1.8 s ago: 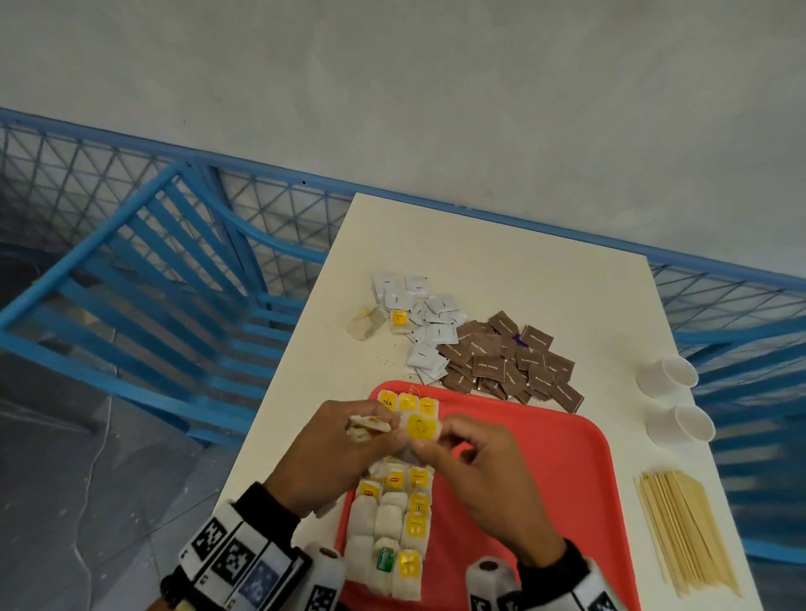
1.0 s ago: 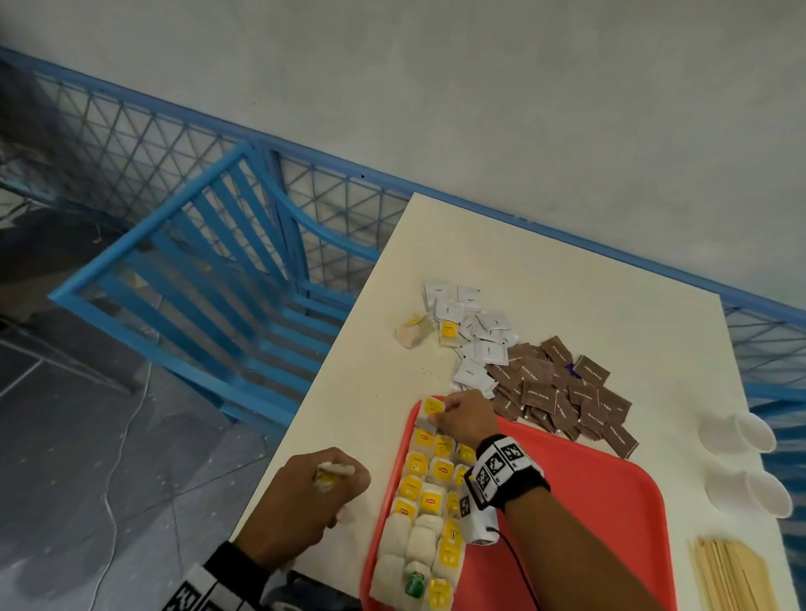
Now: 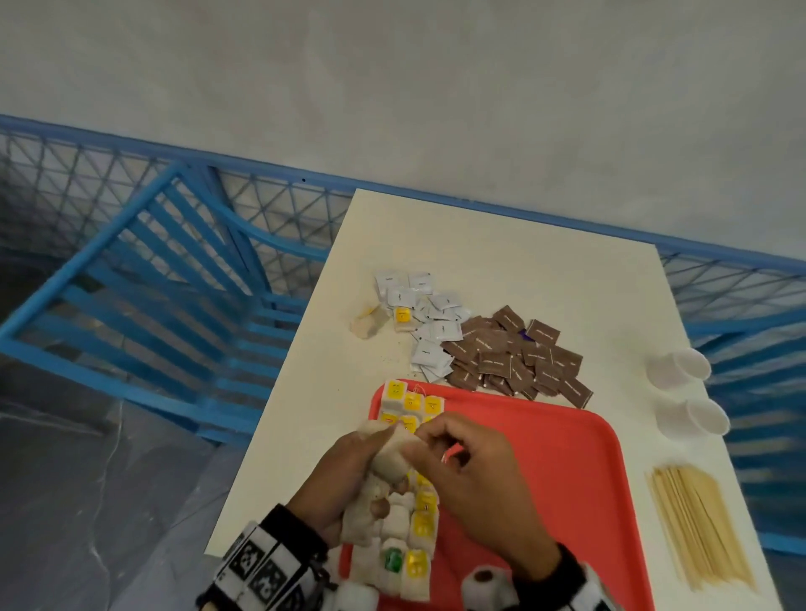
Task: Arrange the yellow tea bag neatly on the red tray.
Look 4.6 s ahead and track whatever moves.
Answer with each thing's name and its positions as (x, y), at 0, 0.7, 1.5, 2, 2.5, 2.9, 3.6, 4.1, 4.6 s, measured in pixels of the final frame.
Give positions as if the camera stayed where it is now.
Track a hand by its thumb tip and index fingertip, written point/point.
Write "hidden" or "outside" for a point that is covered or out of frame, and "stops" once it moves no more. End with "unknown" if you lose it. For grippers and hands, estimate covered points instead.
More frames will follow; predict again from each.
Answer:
bunch of tea bags: (371, 485) (371, 436) (315, 448) (284, 472) (298, 484) (344, 466) (368, 435) (366, 422) (379, 439)
white tea bag: (395, 451) (405, 416) (414, 414) (416, 397) stops
white tea bag: hidden hidden hidden hidden hidden hidden (423, 441) (405, 449) (425, 466)
left hand: (409, 422)/(414, 441) (419, 435)/(415, 420) (353, 441)/(351, 462) (316, 460)/(316, 482) (293, 415)/(339, 453) (348, 390)/(373, 412) (412, 435)/(395, 456) (411, 432)/(396, 439) (413, 452)/(403, 459)
right hand: (405, 449)/(414, 458) (420, 396)/(407, 424) (417, 427)/(424, 434) (420, 407)/(426, 414) (411, 392)/(431, 393) (343, 533)/(342, 483) (447, 431)/(429, 437) (419, 444)/(416, 449) (425, 474)/(427, 481)

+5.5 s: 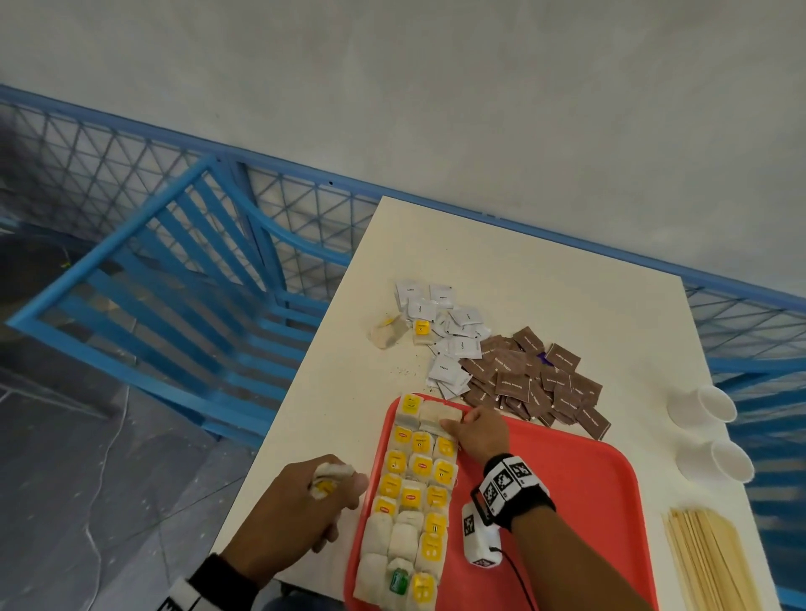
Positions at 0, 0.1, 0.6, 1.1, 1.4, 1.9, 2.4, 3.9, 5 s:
bunch of tea bags: (329, 480) (329, 472) (367, 475) (388, 491) (386, 514) (384, 526) (381, 520) (291, 476) (367, 440)
yellow-tagged tea bag: hidden hidden hidden hidden (407, 489) (396, 491) (391, 486) (399, 432) hidden
left hand: (367, 472)/(355, 499) (364, 457)/(362, 486) (359, 394)/(403, 440) (383, 423)/(419, 449) (411, 425)/(426, 459) (399, 427)/(430, 469) (396, 428)/(427, 459) (325, 466)/(321, 483) (390, 406)/(393, 430)
right hand: (441, 422)/(464, 428) (440, 422)/(465, 426) (385, 506)/(398, 491) (393, 506)/(397, 514) (411, 502)/(424, 503) (405, 474)/(417, 469) (382, 504)/(386, 487) (410, 437)/(413, 441) (404, 447)/(403, 451)

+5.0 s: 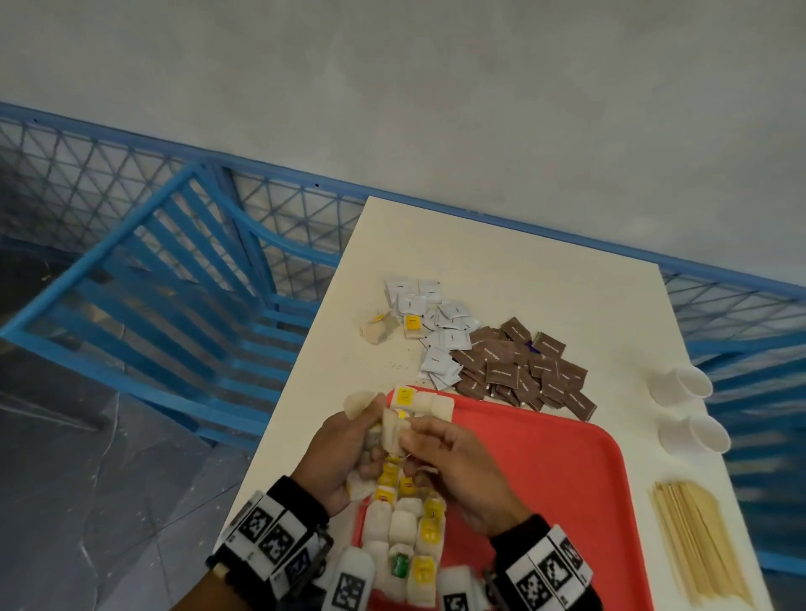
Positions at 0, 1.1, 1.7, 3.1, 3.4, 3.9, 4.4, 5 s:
bunch of tea bags: (365, 428) (385, 385) (302, 457) (357, 421) (366, 414) (365, 401) (366, 387) (339, 401)
white tea bag: (394, 431) (420, 411) (421, 427) stops
yellow-tagged tea bag: hidden hidden hidden (383, 466) (414, 422) (419, 407) (418, 389) (450, 413)
left hand: (386, 394)/(390, 417) (421, 393)/(411, 398) (333, 445)/(333, 473) (388, 418)/(394, 422) (416, 418)/(414, 422) (413, 407)/(396, 425) (417, 393)/(411, 404) (371, 388)/(380, 410)
right hand: (401, 432)/(400, 437) (426, 416)/(424, 422) (423, 433)/(439, 441) (405, 462)/(402, 466) (427, 431)/(432, 445) (434, 426)/(429, 423) (434, 395)/(429, 396) (450, 422)/(463, 442)

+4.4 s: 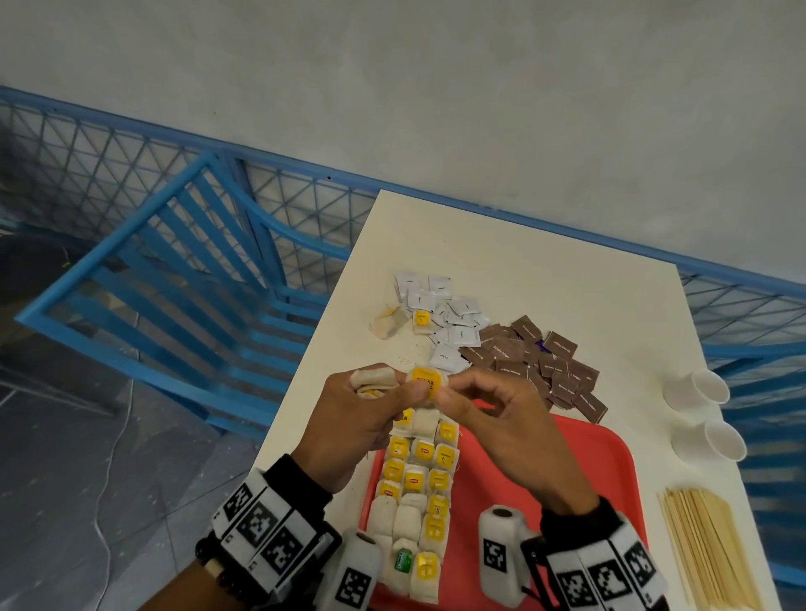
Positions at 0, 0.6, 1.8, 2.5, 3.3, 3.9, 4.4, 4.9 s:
bunch of tea bags: (371, 382) (345, 395) (385, 455) (373, 420) (383, 384) (394, 383) (374, 389) (281, 437)
yellow-tagged tea bag: (424, 385) (457, 410) hidden hidden hidden hidden hidden (447, 419)
yellow-tagged tea bag: hidden hidden hidden (422, 428) (444, 402) (463, 387) (441, 397) (397, 443)
left hand: (424, 390)/(417, 400) (377, 383)/(386, 406) (380, 395)/(421, 429) (415, 425)/(412, 434) (439, 400)/(437, 399) (462, 397)/(443, 391) (416, 398)/(411, 403) (319, 435)/(315, 446)
right hand: (441, 392)/(435, 393) (456, 419)/(469, 439) (398, 467)/(406, 466) (443, 433)/(449, 411) (472, 421)/(462, 402) (478, 395)/(472, 397) (447, 405)/(446, 402) (402, 449)/(415, 453)

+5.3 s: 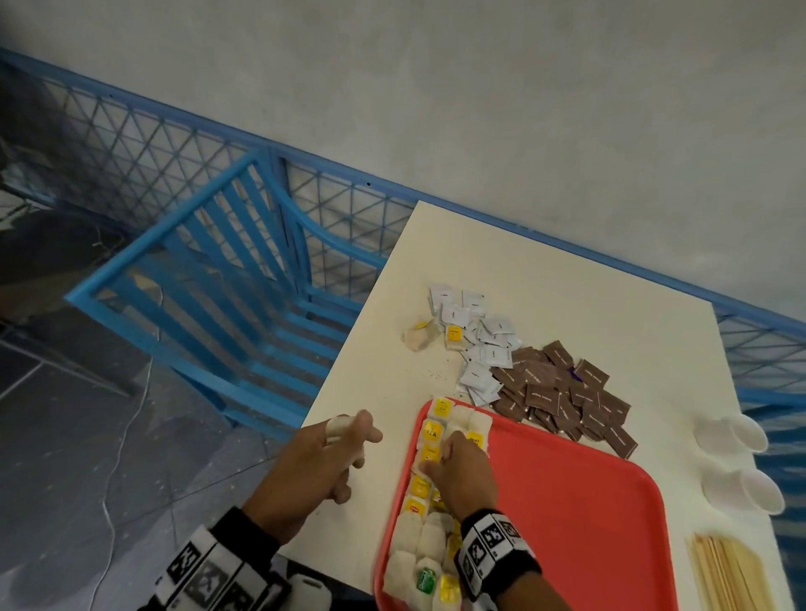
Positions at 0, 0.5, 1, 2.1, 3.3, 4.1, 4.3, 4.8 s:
bunch of tea bags: (338, 430) (423, 454) (436, 436) (387, 435) (408, 467) hidden hidden hidden
yellow-tagged tea bag: hidden hidden (483, 462) (461, 458) hidden (449, 462) stops
yellow-tagged tea bag: hidden hidden hidden hidden (429, 456) (527, 428) (528, 425) (476, 470)
left hand: (365, 409)/(383, 438) (404, 390)/(471, 443) (450, 441)/(470, 442) (423, 441)/(415, 452) (423, 446)/(454, 444) (522, 423)/(510, 429) (516, 419)/(507, 425) (419, 467)/(418, 482)
right hand: (424, 465)/(447, 459) (427, 491)/(433, 461) (509, 459)/(493, 473) (468, 462)/(475, 475) (434, 457)/(441, 469) (539, 432)/(540, 425) (537, 437)/(533, 435) (482, 480)/(482, 490)

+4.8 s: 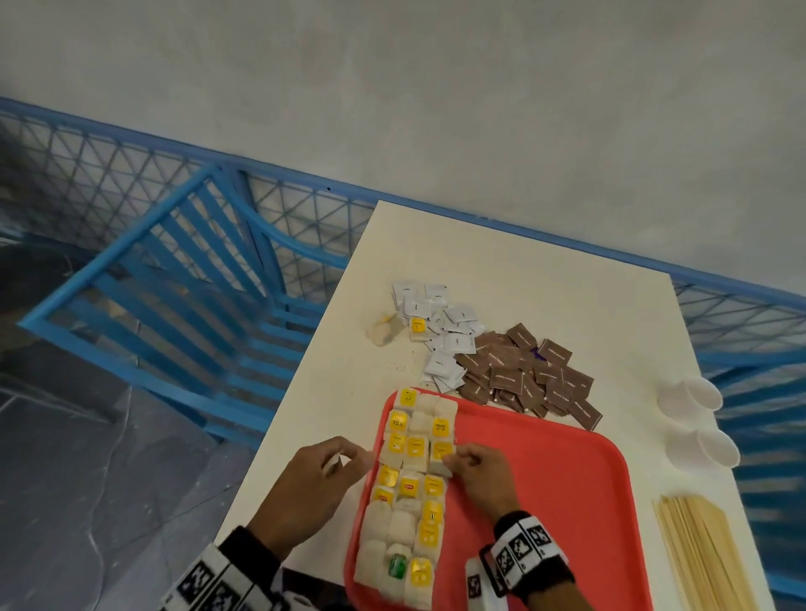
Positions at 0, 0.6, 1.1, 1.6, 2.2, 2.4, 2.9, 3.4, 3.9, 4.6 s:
white tea bag: hidden (373, 465) (399, 435) (414, 416) (398, 450) (392, 466) stops
yellow-tagged tea bag: (418, 328) (418, 328) (418, 328) (418, 328) (418, 328) (418, 328) (418, 328) (418, 328) (446, 342) (498, 368)
left hand: (370, 452)/(370, 467) (338, 399)/(400, 443) (393, 458)/(408, 427) (405, 413)/(405, 410) (361, 454)/(359, 450) (328, 468)/(328, 468) (327, 469)/(326, 472) (348, 413)/(338, 425) (374, 344)/(365, 343) (385, 337)/(378, 337)
right hand: (449, 464)/(448, 473) (439, 430)/(458, 443) (413, 434)/(413, 441) (417, 410)/(416, 410) (398, 456)/(427, 471) (397, 472)/(420, 477) (380, 469)/(404, 465) (414, 365)/(419, 376) (420, 339)/(417, 341) (504, 373)/(498, 367)

